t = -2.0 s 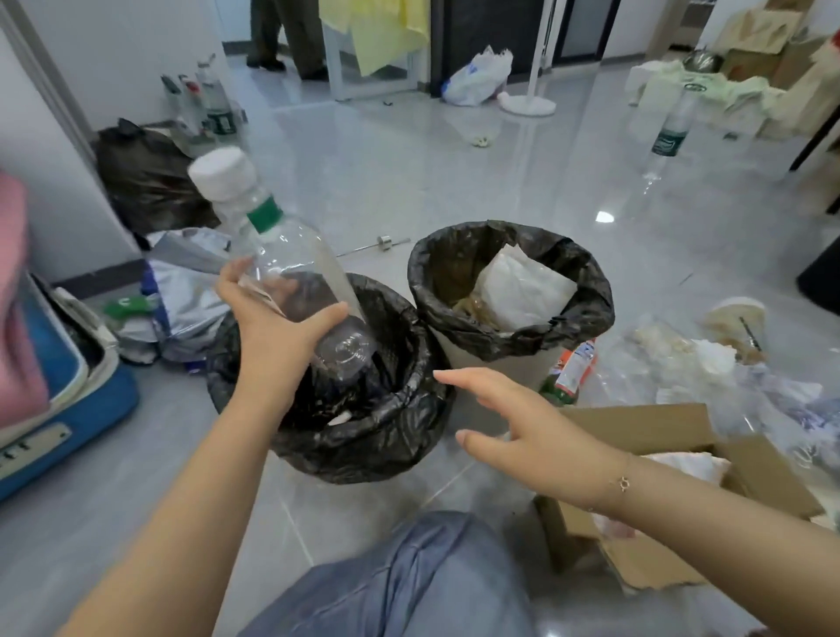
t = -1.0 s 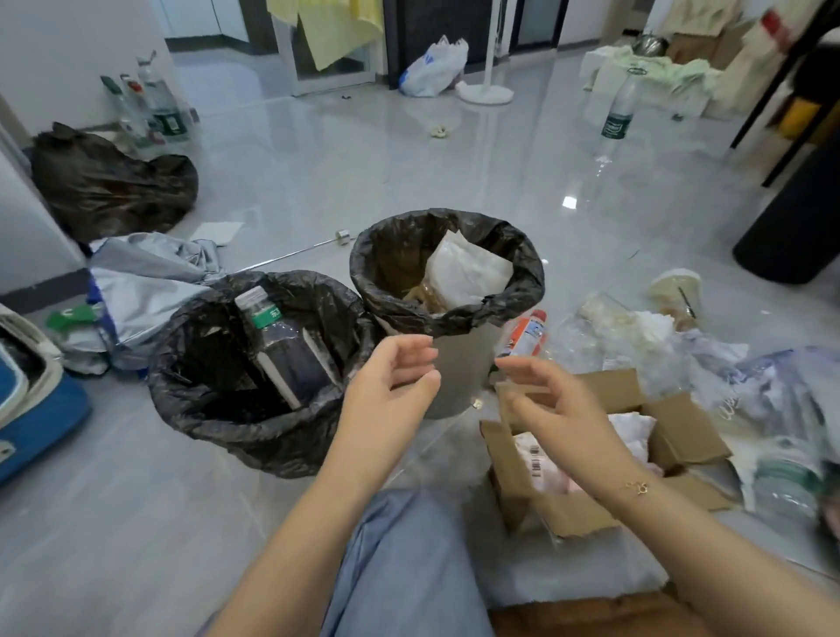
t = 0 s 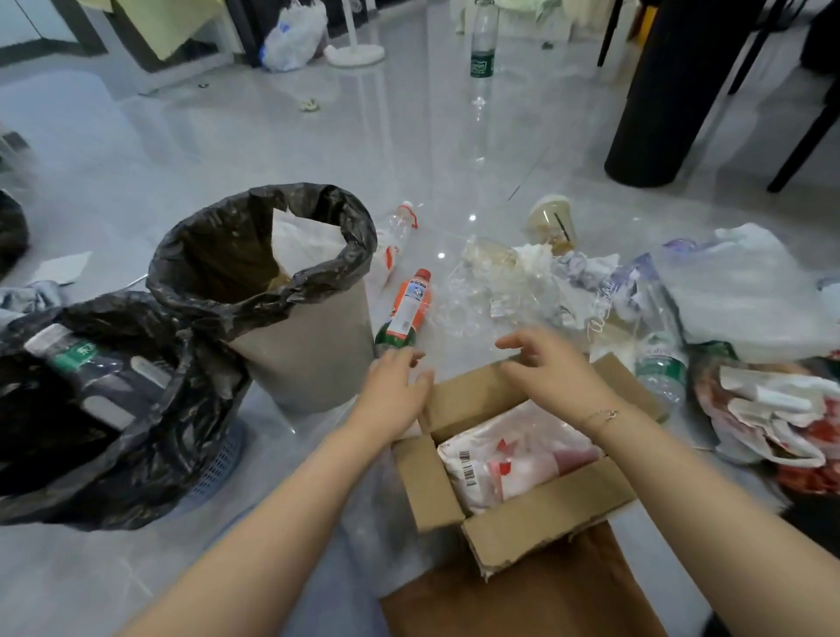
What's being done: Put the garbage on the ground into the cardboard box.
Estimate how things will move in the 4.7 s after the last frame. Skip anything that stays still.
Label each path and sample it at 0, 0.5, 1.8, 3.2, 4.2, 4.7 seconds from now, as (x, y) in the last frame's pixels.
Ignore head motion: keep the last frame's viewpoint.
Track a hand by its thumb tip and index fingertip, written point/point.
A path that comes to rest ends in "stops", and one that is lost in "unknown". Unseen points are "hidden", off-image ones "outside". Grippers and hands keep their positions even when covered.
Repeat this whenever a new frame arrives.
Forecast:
orange-label bottle with red cap: (406, 313) (416, 302) outside hidden hidden hidden
water bottle with green cap: (660, 357) (660, 357) (660, 357) (660, 357) (643, 396) (737, 419)
open cardboard box: (518, 466) (518, 466) (518, 466) (493, 439) (458, 408) (493, 413)
clear plastic bag with white lettering: (617, 315) (617, 315) (617, 315) (617, 315) (617, 315) (682, 363)
left hand: (427, 366)/(425, 354) (428, 340)/(405, 297) (72, 379)/(0, 384) (588, 493)/(580, 425) (511, 465)/(533, 411) (559, 484)/(555, 429)
right hand: (504, 363)/(489, 343) (490, 345)/(479, 325) (210, 471)/(183, 438) (682, 396)/(673, 375) (627, 406)/(629, 418) (726, 465)/(732, 462)

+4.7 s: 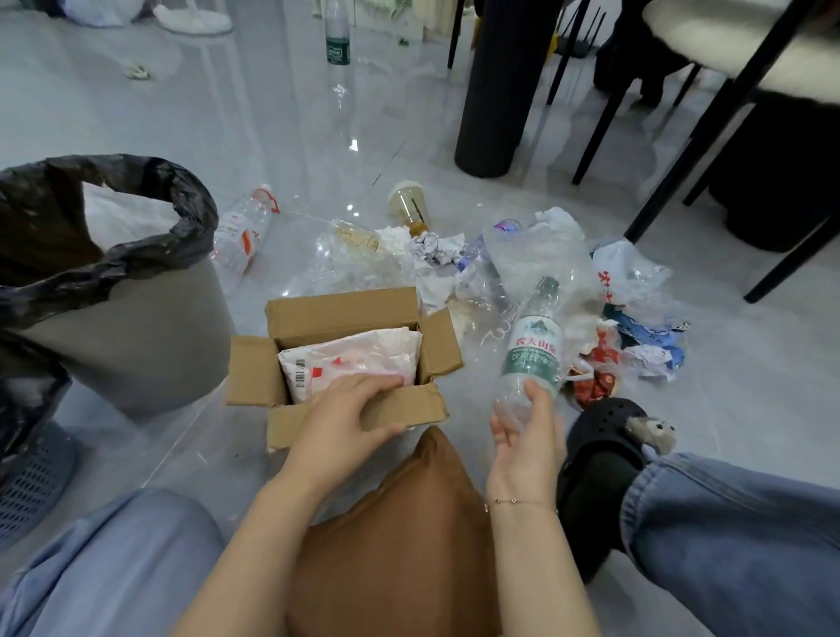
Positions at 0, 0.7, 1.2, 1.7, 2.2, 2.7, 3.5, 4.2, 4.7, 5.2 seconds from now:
water bottle with green cap: (533, 348) (415, 334) (399, 327) (121, 347) outside outside outside stops
open cardboard box: (348, 372) (327, 350) stops
clear plastic bag with white lettering: (505, 315) (422, 290) (367, 348) (406, 335) (406, 335) (406, 335) (406, 335) (386, 339) (395, 337) (403, 290)
left hand: (405, 421)/(404, 379) (401, 344)/(404, 341) (334, 346)/(299, 334) (115, 334)/(142, 316) outside outside outside (312, 403)/(339, 340) (344, 382)/(358, 373) (296, 381)/(222, 322)
right hand: (521, 380)/(529, 380) (421, 398)/(460, 343) (425, 372)/(457, 335) (254, 381)/(275, 342) (109, 433)/(96, 405) (68, 452)/(51, 429) (123, 455)/(99, 434) (413, 382)/(396, 331) (413, 394)/(417, 342) (457, 348)/(445, 343)

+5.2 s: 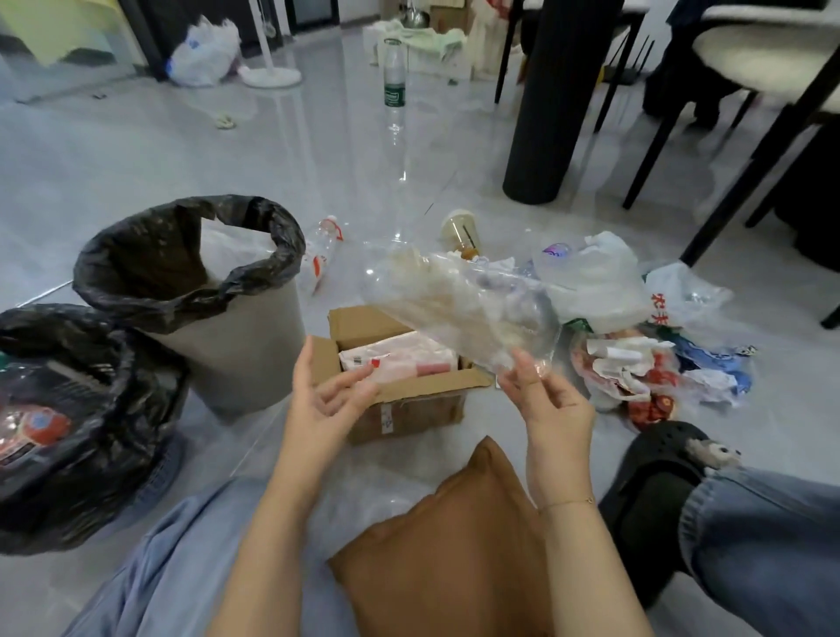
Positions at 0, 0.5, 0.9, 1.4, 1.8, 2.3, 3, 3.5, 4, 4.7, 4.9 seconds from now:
clear plastic bag with white lettering: (462, 309) (419, 365) (433, 385) (431, 391) (437, 390) (429, 412) (411, 397) (432, 427) (433, 448) (436, 337) (414, 350)
left hand: (374, 384)/(314, 332) (361, 387)/(369, 398) (386, 394)/(364, 375) (387, 405)/(383, 399) (383, 395)/(378, 423) (362, 402)/(377, 381) (363, 368)/(362, 354) (431, 410)/(427, 415) (385, 385)/(410, 392) (380, 382)/(382, 361) (370, 390)/(373, 363)
right hand: (518, 359)/(506, 354) (493, 383)/(488, 382) (499, 384)/(508, 386) (489, 395)/(510, 389) (493, 386)/(524, 358) (481, 412)/(476, 395) (459, 425)/(461, 418) (440, 410)/(438, 408) (459, 412)/(440, 417) (439, 328)/(437, 318) (413, 326)/(408, 324)

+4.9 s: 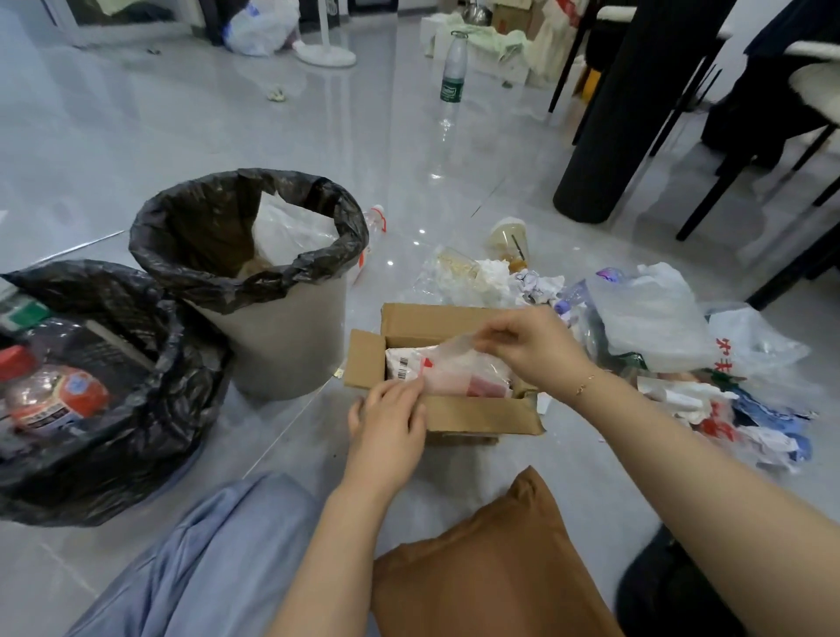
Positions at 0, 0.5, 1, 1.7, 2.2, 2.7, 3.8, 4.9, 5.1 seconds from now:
clear plastic bag with white lettering: (462, 361) (459, 364) (462, 369) (445, 371) (444, 376) (445, 376) (439, 386) (426, 374) (425, 383)
pink and white plastic bag: (459, 378) (459, 378) (459, 378) (445, 353) (447, 354) (447, 358) (485, 340) (476, 363) (472, 362)
left hand: (420, 401)/(424, 371) (431, 399)/(436, 399) (438, 385)/(440, 369) (433, 375)/(429, 369) (432, 376)/(432, 371) (435, 378)/(428, 363) (434, 377)/(434, 369) (430, 353)/(438, 388) (452, 380)/(445, 385)
right hand: (478, 341)/(472, 337) (466, 329)/(469, 333) (477, 335)/(470, 347) (442, 384)/(443, 361) (468, 376)/(463, 379) (453, 389)/(450, 378) (449, 402)/(471, 410) (490, 375)/(504, 346) (494, 361)/(503, 364)

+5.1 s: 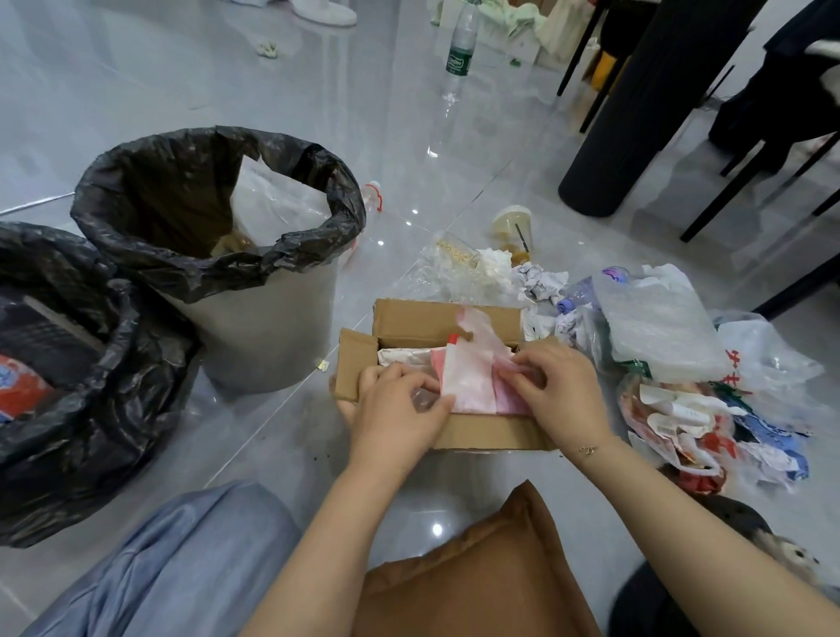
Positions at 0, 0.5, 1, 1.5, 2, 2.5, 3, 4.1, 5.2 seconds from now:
open cardboard box: (446, 378) (463, 381) (463, 381) (463, 381) (463, 381) (463, 381) (463, 381) (468, 400) (455, 372)
clear plastic bag with white lettering: (423, 390) (414, 359) (403, 320) (403, 320) (403, 320) (430, 321) (430, 347) hidden hidden
pink and white plastic bag: (479, 372) (455, 372) (456, 376) (451, 421) (454, 415) (502, 348) (460, 381) (453, 424) (457, 401)
white mailer bag with barcode: (409, 357) (409, 357) (409, 357) (409, 357) (409, 357) (409, 357) (409, 357) (439, 396) (451, 376)
left hand: (453, 389)/(445, 393) (438, 365)/(415, 366) (456, 383)/(441, 347) (446, 393)/(447, 367) (448, 395)/(447, 364) (416, 351)/(439, 305) (415, 387)/(422, 374) (421, 378)/(437, 375) (437, 456)/(420, 429)
right hand: (500, 368)/(509, 372) (491, 379)/(475, 379) (472, 394)/(469, 396) (475, 416)/(463, 395) (471, 412)/(470, 421) (532, 335)/(537, 328) (502, 379)/(488, 388) (457, 431)/(461, 450) (468, 384)/(506, 423)

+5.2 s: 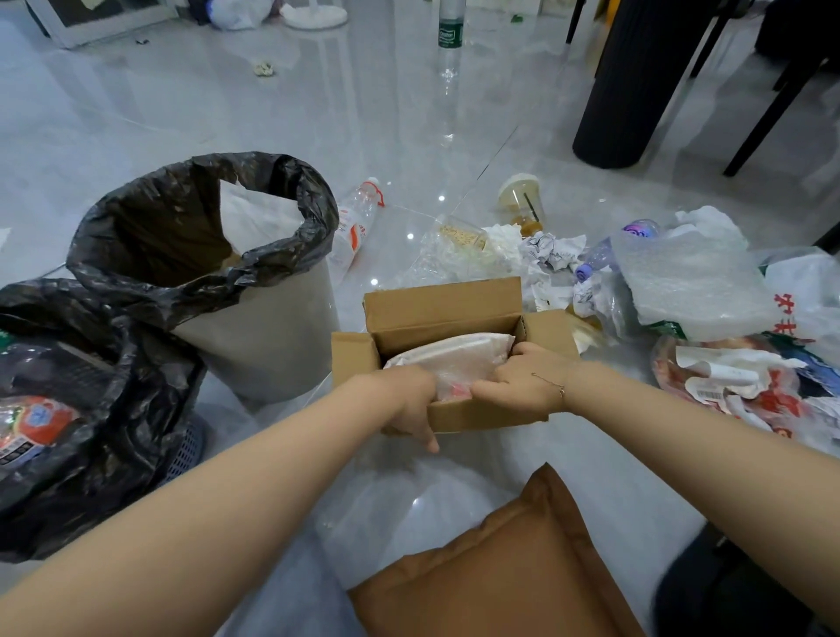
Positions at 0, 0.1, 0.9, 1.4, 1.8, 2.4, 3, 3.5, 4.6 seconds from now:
open cardboard box: (453, 361) (452, 362) (443, 374) stops
plastic bag with red and brown wrappers: (728, 385) (728, 385) (728, 385) (728, 385) (728, 385) (724, 381) (664, 448) (671, 427) (655, 442)
left hand: (443, 448)/(427, 421) (431, 443)/(420, 420) (440, 445)/(447, 420) (464, 426)/(470, 377) (560, 423)/(583, 392) (640, 450)/(650, 424) (665, 482)/(655, 387) (645, 425)/(634, 439) (696, 413)/(693, 381)
right hand: (464, 371)/(509, 408) (464, 376)/(486, 404) (531, 427)/(497, 391) (575, 431)/(522, 380) (680, 415)/(615, 378) (721, 433)/(723, 418) (739, 447)/(725, 432) (795, 469)/outside (692, 454)/(709, 413)

